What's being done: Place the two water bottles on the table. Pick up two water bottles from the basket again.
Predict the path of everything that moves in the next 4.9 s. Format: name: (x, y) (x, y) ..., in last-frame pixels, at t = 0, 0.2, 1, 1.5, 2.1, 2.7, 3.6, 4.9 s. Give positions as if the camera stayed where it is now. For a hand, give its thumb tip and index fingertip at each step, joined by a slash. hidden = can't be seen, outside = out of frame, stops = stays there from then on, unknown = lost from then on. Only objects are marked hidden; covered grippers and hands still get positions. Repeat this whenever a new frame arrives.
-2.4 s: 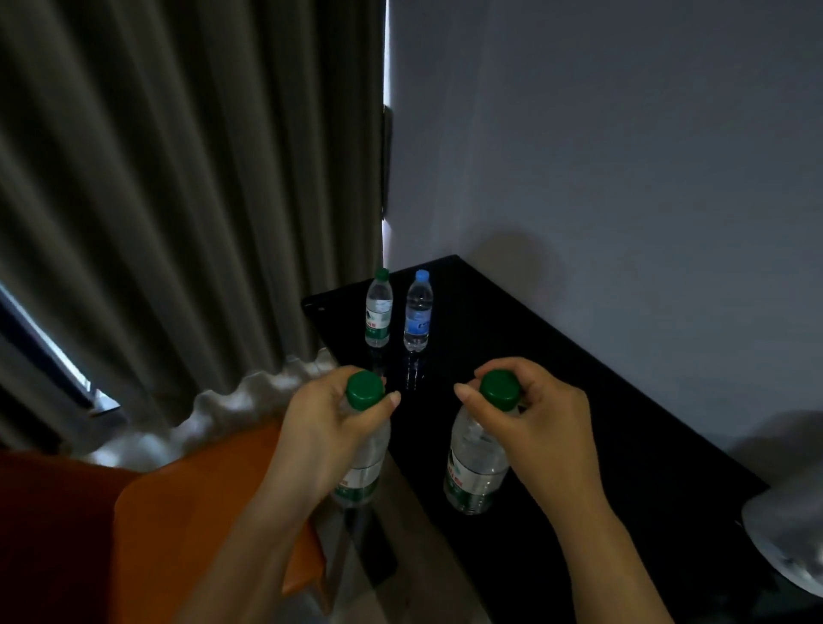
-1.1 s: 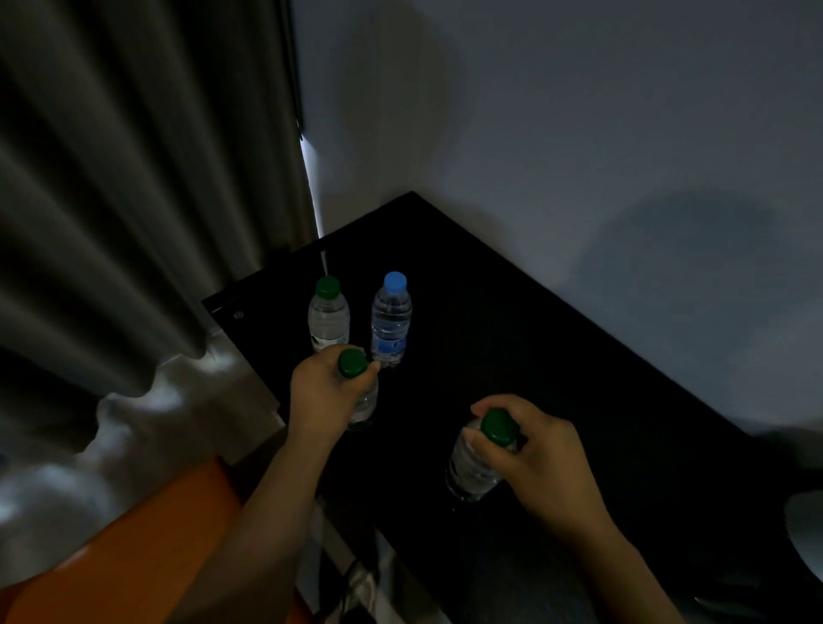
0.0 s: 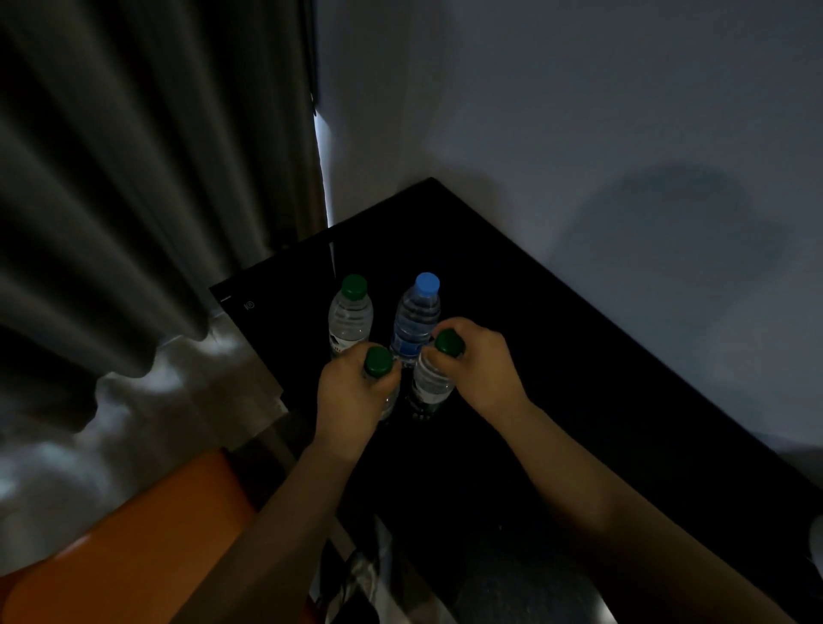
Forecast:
green-capped water bottle: (382, 386) (382, 387) (363, 378) (363, 378) hidden hidden hidden hidden
green-capped water bottle: (435, 374) (435, 376) (455, 371) (455, 371) hidden hidden hidden hidden
left hand: (395, 363)/(388, 363) (395, 363)/(387, 360) (479, 376)/(475, 362) (707, 605)/(729, 561) outside unknown
right hand: (426, 348)/(434, 334) (427, 350)/(435, 334) (543, 476)/(551, 459) outside unknown

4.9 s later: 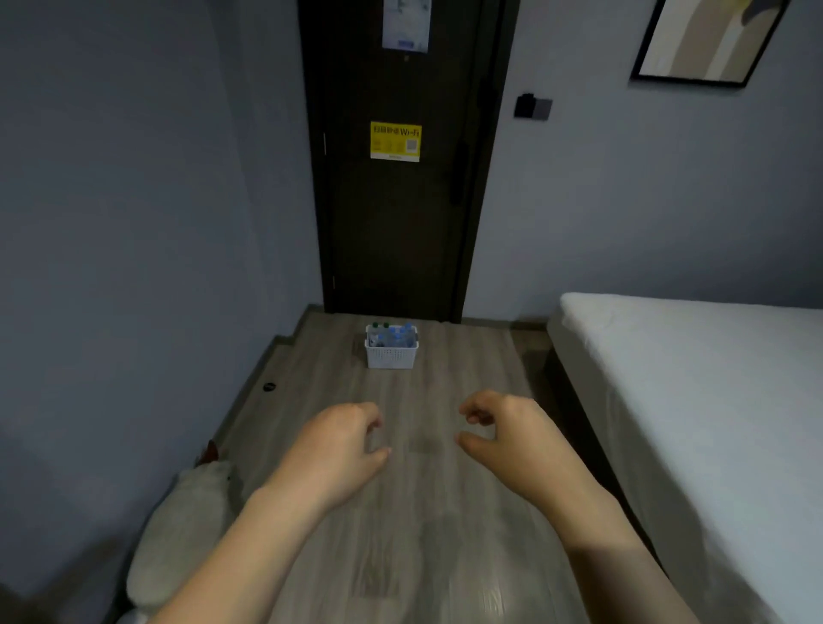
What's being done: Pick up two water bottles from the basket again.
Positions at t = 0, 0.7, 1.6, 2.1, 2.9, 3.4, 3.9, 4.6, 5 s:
left hand: (395, 437)/(386, 413) (387, 296)/(383, 289) (389, 237)/(387, 236) (382, 228)/(381, 224) (374, 233)/(370, 231) (375, 271)/(372, 272) (375, 312)/(372, 311) (377, 327)/(374, 324) (378, 327)/(375, 324)
right hand: (455, 432)/(457, 402) (425, 297)/(426, 286) (415, 246)/(416, 243) (412, 235)/(411, 235) (398, 232)/(398, 234) (400, 264)/(400, 265) (389, 307)/(389, 306) (386, 327)/(385, 323) (385, 329)/(383, 325)

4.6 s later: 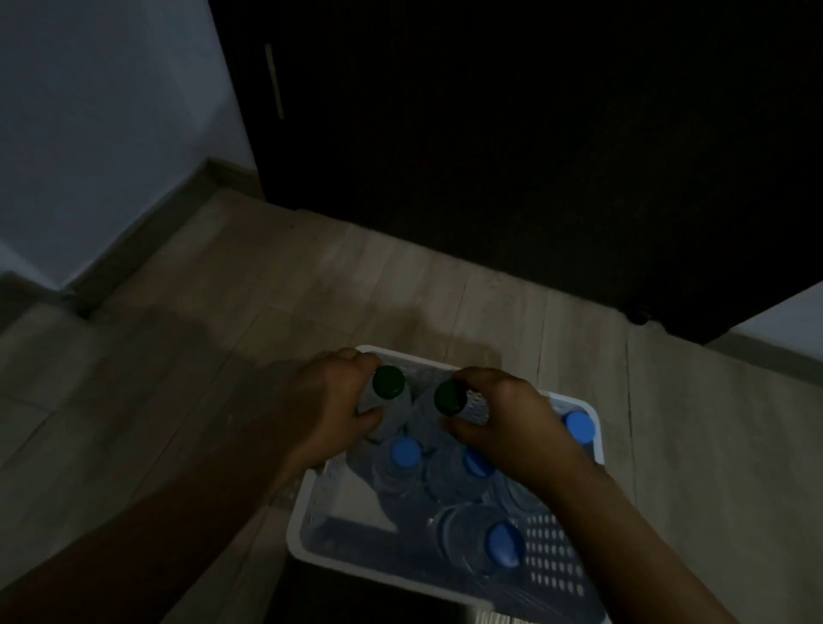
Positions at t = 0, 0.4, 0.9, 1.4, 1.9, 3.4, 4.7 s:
green-capped water bottle: (385, 405) (385, 407) (384, 415) (396, 345) hidden hidden hidden
green-capped water bottle: (438, 413) (438, 416) (447, 413) (500, 350) hidden hidden hidden
left hand: (389, 408)/(385, 364) (396, 411)/(392, 362) (401, 403)/(406, 374) (425, 309)/(420, 267) unknown
right hand: (441, 416)/(442, 376) (435, 422)/(429, 389) (453, 410)/(448, 390) (529, 304)/(521, 269) unknown

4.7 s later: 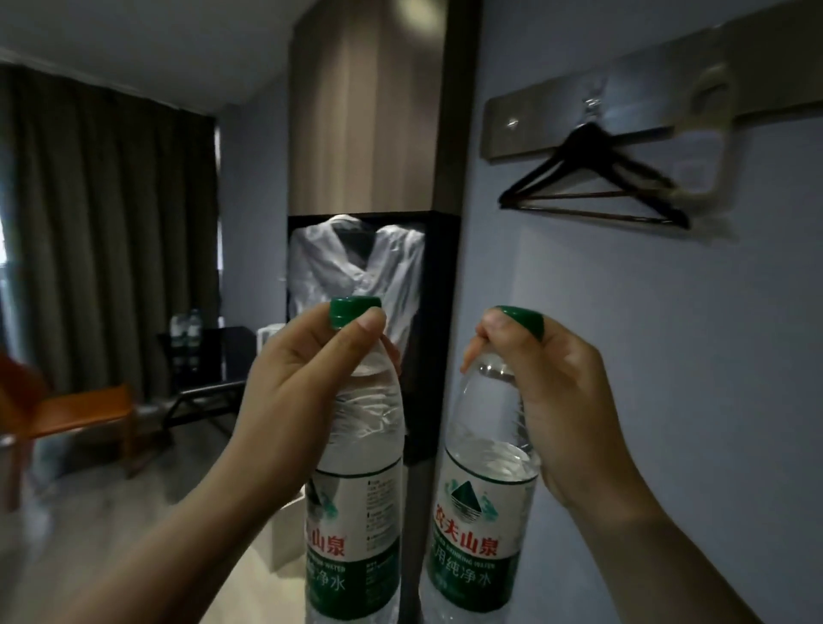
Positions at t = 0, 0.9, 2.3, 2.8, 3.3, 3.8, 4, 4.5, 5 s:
green-capped water bottle: (355, 470) (221, 434) (82, 337) (45, 316) (51, 310) (82, 299) (90, 298) (94, 292) (121, 297)
green-capped water bottle: (486, 473) (294, 405) (131, 328) (89, 314) (87, 307) (114, 298) (119, 298) (118, 293) (142, 297)
left hand: (377, 319)/(390, 345) (220, 365)/(225, 372) (86, 309)/(91, 311) (54, 294)/(57, 295) (60, 291)/(63, 294) (89, 284)/(90, 286) (96, 285)/(98, 285) (104, 283)/(105, 284) (128, 288)/(130, 292)
right hand: (491, 318)/(471, 351) (282, 346)/(278, 360) (126, 302)/(126, 309) (91, 292)/(92, 299) (91, 289)/(90, 295) (116, 283)/(116, 287) (122, 285)/(122, 289) (123, 286)/(125, 286) (145, 292)/(147, 290)

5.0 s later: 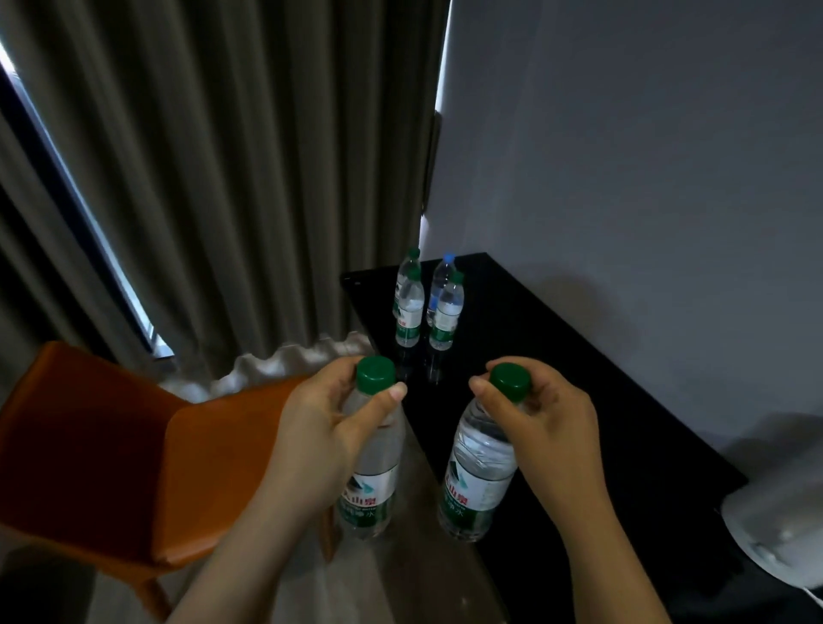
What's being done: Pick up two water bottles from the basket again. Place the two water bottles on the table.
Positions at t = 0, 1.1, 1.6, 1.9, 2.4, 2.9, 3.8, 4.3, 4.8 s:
green-capped water bottle: (372, 450) (419, 346) (425, 338) (425, 338) (426, 342) (428, 344) (427, 342) (419, 337) (419, 337)
green-capped water bottle: (482, 455) (482, 345) (467, 345) (465, 348) (461, 342) (456, 325) stops
left hand: (404, 387)/(396, 376) (431, 308)/(427, 307) (433, 307)/(434, 300) (433, 307)/(434, 301) (432, 312)/(430, 307) (432, 316)/(429, 311) (432, 314)/(428, 309) (456, 318)/(463, 308) (500, 399)/(519, 395)
right hand: (475, 383)/(484, 374) (476, 312)/(483, 305) (464, 313)/(470, 306) (462, 317)/(469, 311) (458, 314)/(463, 311) (454, 300)/(461, 298) (472, 328)/(484, 321) (483, 374)/(497, 370) (531, 448)/(549, 451)

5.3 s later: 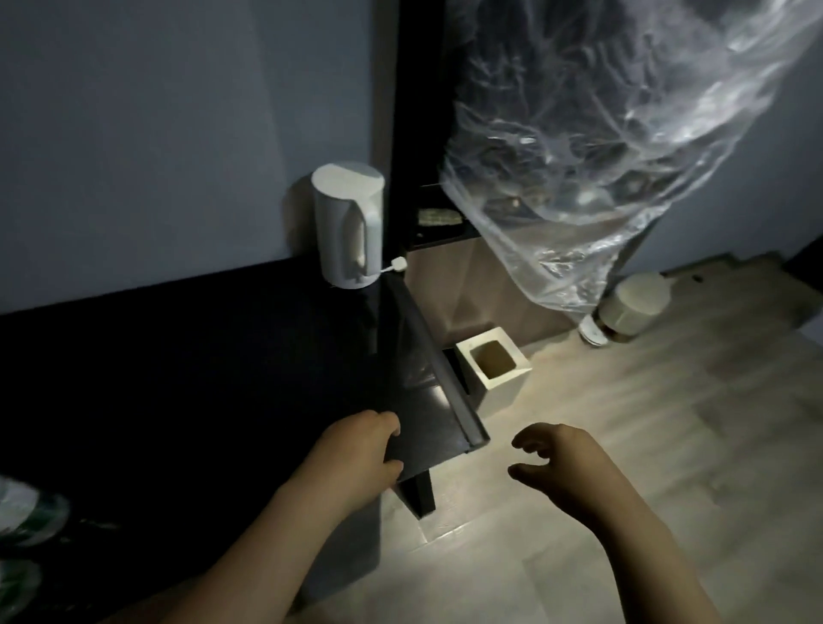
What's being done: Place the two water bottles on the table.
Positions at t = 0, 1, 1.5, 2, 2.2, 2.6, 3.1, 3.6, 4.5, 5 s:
left hand: (409, 455)/(410, 422) (741, 412)/(744, 397) outside outside outside outside outside outside outside outside
right hand: (510, 472)/(509, 445) (811, 472)/(817, 458) outside outside outside outside outside outside outside outside

